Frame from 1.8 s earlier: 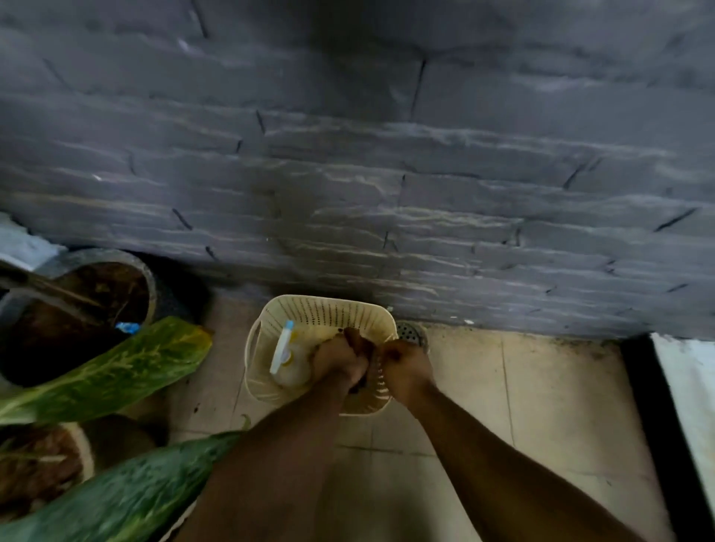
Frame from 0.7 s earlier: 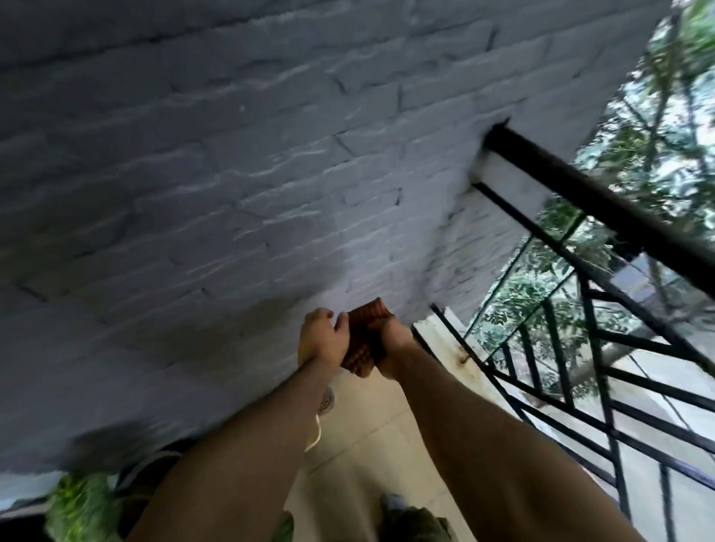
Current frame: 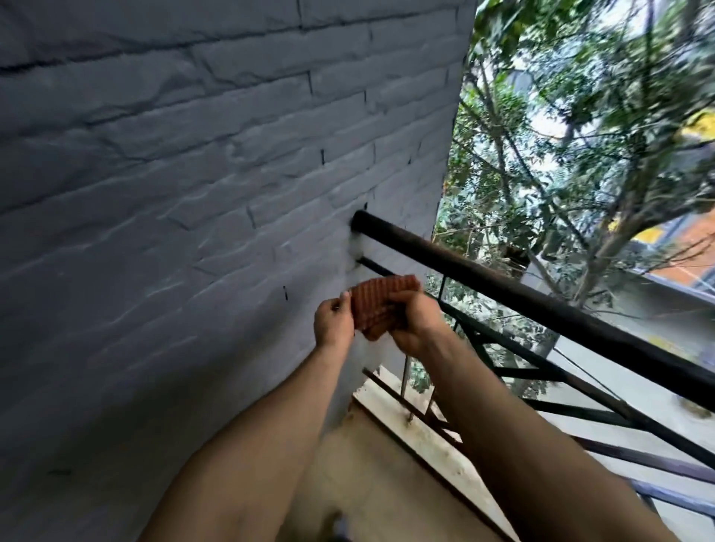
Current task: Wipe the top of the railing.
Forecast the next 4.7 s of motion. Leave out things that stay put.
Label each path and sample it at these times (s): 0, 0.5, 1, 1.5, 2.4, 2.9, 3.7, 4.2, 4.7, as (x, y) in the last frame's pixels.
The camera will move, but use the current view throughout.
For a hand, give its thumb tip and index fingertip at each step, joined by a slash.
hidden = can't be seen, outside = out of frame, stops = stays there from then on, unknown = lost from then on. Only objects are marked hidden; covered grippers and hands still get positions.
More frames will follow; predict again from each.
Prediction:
reddish-brown rag: (380, 303) (431, 188) (362, 211) (384, 208) (491, 273) (550, 302) outside outside outside
left hand: (348, 290)/(354, 303) (361, 231)/(363, 238) (348, 228)/(355, 234) (379, 211)/(383, 214) (445, 243)/(446, 240) (495, 261)/(496, 250) outside outside outside
right hand: (393, 296)/(386, 289) (435, 166)/(438, 172) (355, 227)/(375, 209) (387, 230)/(395, 224) (488, 299)/(517, 270) (554, 344)/(563, 288) outside outside outside

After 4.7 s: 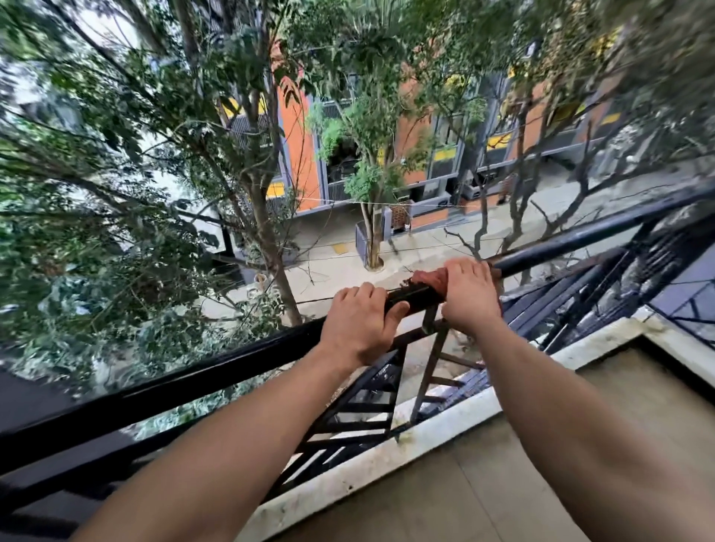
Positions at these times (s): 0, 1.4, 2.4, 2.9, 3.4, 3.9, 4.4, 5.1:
reddish-brown rag: (440, 279) (453, 283) (417, 295) (416, 322) (455, 298) (441, 312) (422, 341) (351, 356)
left hand: (402, 301)/(380, 306) (414, 269)/(405, 296) (383, 312)/(376, 303) (342, 337)/(340, 320) (383, 349)/(382, 328) (394, 362)/(392, 353) (379, 383)/(377, 374) (344, 398)/(334, 355)
right hand: (450, 303)/(450, 264) (426, 328)/(403, 280) (392, 319)/(418, 308) (409, 324)/(420, 315) (431, 320)/(440, 299) (423, 334)/(423, 323) (432, 374)/(425, 336) (357, 393)/(354, 347)

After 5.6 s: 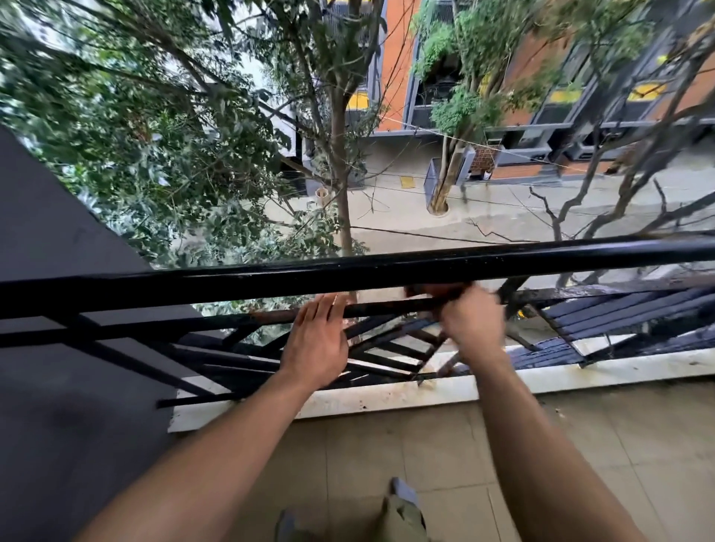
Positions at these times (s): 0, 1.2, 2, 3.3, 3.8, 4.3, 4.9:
reddish-brown rag: (441, 294) (246, 321) (243, 335) (57, 338) (28, 365) (2, 341) outside
left hand: (343, 329)/(341, 291) (185, 374)/(176, 315) (173, 325)/(166, 301) outside/(20, 352) (29, 384)/(36, 345) outside outside
right hand: (457, 306)/(461, 308) (236, 350)/(237, 300) (268, 358)/(245, 319) (66, 352)/(70, 329) (31, 369)/(30, 355) outside outside

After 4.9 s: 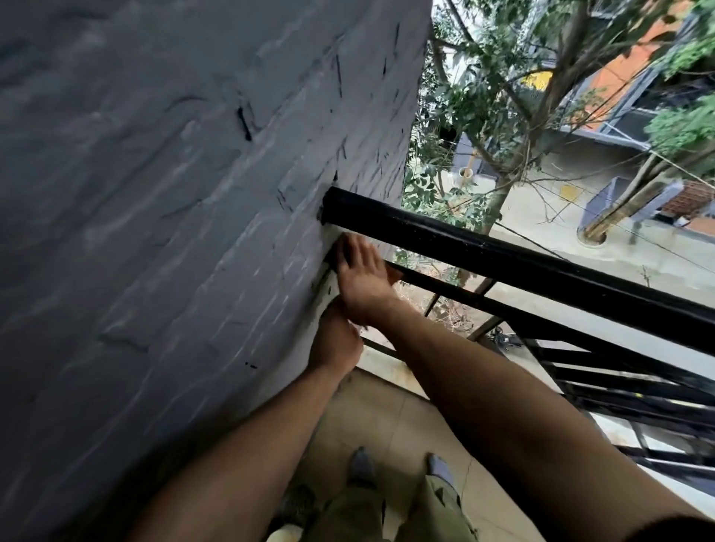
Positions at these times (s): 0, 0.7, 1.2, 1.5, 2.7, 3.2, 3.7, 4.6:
reddish-brown rag: (363, 266) (403, 275) (539, 348) (536, 321) hidden outside outside outside
left hand: (350, 329)/(343, 302) (356, 315)/(349, 268) (441, 300)/(448, 274) (464, 301)/(481, 289) unknown
right hand: (348, 291)/(347, 241) (397, 295)/(385, 261) (524, 344)/(529, 323) (534, 326)/(557, 316) unknown

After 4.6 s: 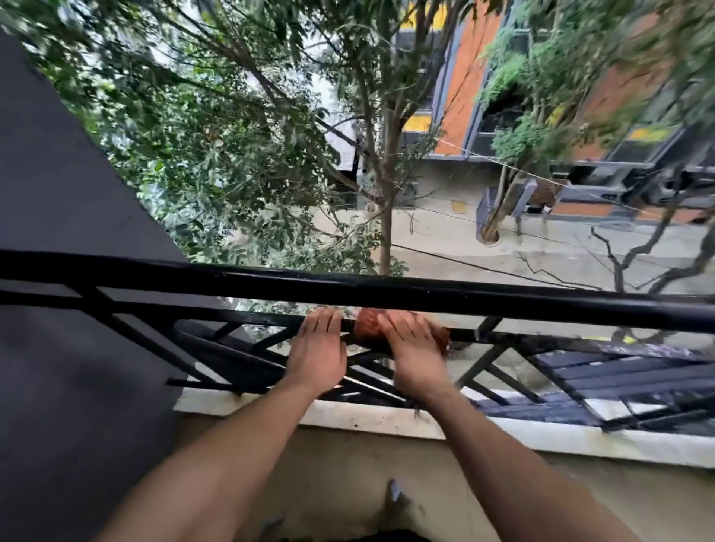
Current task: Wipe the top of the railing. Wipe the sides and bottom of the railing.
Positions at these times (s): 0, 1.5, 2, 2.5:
reddish-brown rag: (391, 329) (279, 324) (131, 311) (98, 321)
left hand: (344, 341)/(336, 310) (163, 344)/(158, 328) (75, 356)/(74, 339) (85, 344)/(95, 348)
right hand: (405, 359)/(393, 326) (257, 339)/(271, 303) (122, 329)/(119, 302) (90, 336)/(102, 302)

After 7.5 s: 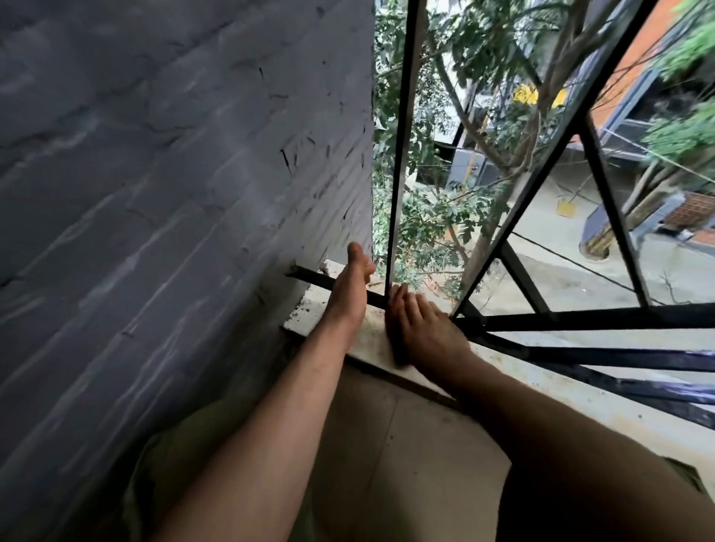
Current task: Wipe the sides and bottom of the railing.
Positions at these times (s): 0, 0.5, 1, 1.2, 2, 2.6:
reddish-brown rag: (398, 335) (418, 303) (393, 319) (387, 301) (369, 286) (365, 308)
left hand: (347, 244)/(375, 258) (359, 249)/(390, 265) (372, 245)/(398, 265) (369, 249)/(397, 268) (366, 301)/(366, 267) (352, 309)/(366, 284)
right hand: (412, 316)/(422, 291) (410, 317)/(414, 296) (407, 296)/(408, 286) (377, 296)/(386, 286) (411, 298)/(407, 288) (381, 298)/(370, 293)

